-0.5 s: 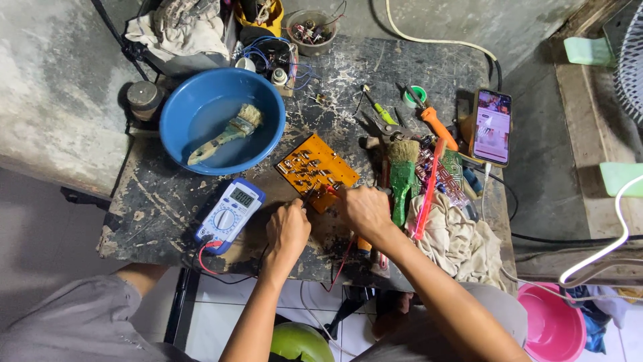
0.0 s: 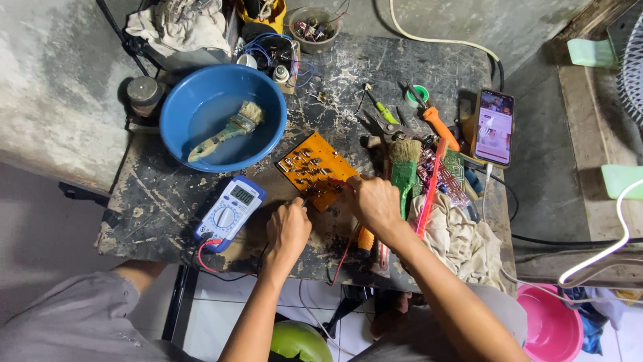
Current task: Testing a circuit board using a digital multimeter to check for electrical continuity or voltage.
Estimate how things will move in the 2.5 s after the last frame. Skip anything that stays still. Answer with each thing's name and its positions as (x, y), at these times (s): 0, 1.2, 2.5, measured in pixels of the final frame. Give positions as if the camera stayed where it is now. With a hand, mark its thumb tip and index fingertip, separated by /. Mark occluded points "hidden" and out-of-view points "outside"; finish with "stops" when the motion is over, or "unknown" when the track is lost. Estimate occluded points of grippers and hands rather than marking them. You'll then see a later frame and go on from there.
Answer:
red multimeter probe: (342, 184) (345, 177) (357, 180)
right hand: (348, 192)/(349, 191) (358, 183)/(354, 186) (367, 185)/(373, 195)

